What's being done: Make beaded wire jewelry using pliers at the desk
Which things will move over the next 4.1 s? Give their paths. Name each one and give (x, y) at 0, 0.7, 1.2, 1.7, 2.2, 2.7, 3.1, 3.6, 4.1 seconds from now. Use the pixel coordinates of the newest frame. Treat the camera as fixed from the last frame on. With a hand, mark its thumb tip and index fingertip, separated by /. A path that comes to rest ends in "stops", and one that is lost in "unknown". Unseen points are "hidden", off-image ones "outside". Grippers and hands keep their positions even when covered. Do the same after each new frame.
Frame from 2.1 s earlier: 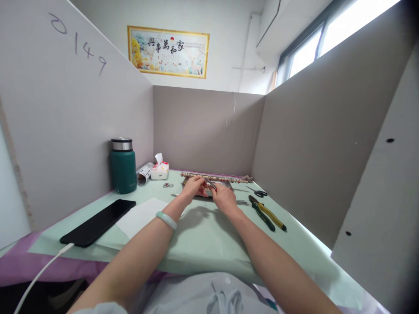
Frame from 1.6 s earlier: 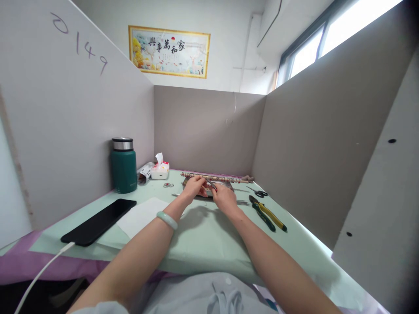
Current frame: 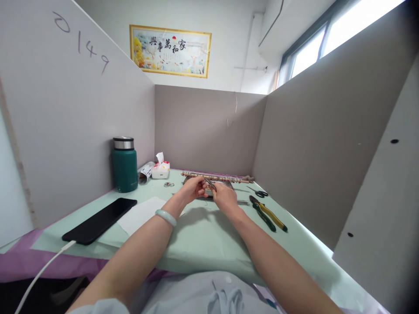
left hand: (206, 180)/(205, 183) (203, 181)/(196, 183) (203, 178)/(201, 182) (205, 179)/(202, 182) (204, 179)/(204, 183) (206, 179)/(207, 180) (208, 179)/(208, 181) stops

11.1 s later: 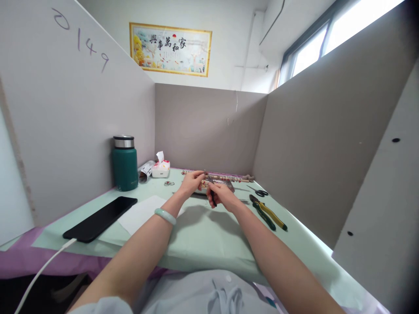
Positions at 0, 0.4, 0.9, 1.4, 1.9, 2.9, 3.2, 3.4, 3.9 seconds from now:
left hand: (206, 176)/(208, 174) (205, 176)/(207, 180) (205, 176)/(205, 182) (205, 177)/(202, 183) (205, 177)/(200, 183) (203, 180)/(199, 183) stops
right hand: (208, 183)/(208, 193) (209, 184)/(211, 193) (212, 184)/(215, 187) stops

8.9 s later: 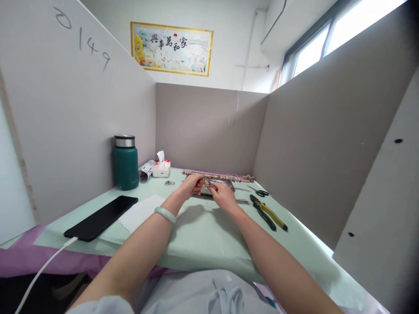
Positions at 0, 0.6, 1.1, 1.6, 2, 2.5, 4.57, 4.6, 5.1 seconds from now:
small black-handled pliers: (212, 185) (213, 185) (213, 183) (212, 181) (212, 182) (212, 182) (212, 208) stops
green and yellow wire cutters: (266, 211) (266, 211) (266, 211) (266, 211) (266, 211) (266, 211) (262, 208) (262, 206) (230, 189)
left hand: (205, 177)/(199, 181) (205, 178)/(200, 182) (206, 176)/(199, 181) (205, 176)/(199, 181) (205, 177)/(199, 181) (204, 178)/(198, 181) (207, 177)/(208, 182) (207, 177)/(208, 182) (211, 183)/(211, 185)
right hand: (210, 186)/(210, 190) (210, 186)/(211, 191) (212, 185)/(215, 187) (213, 184)/(216, 185) (212, 185)/(216, 186) (211, 185)/(215, 186) (255, 200)/(257, 199) (254, 198)/(257, 198) (229, 177)/(226, 177)

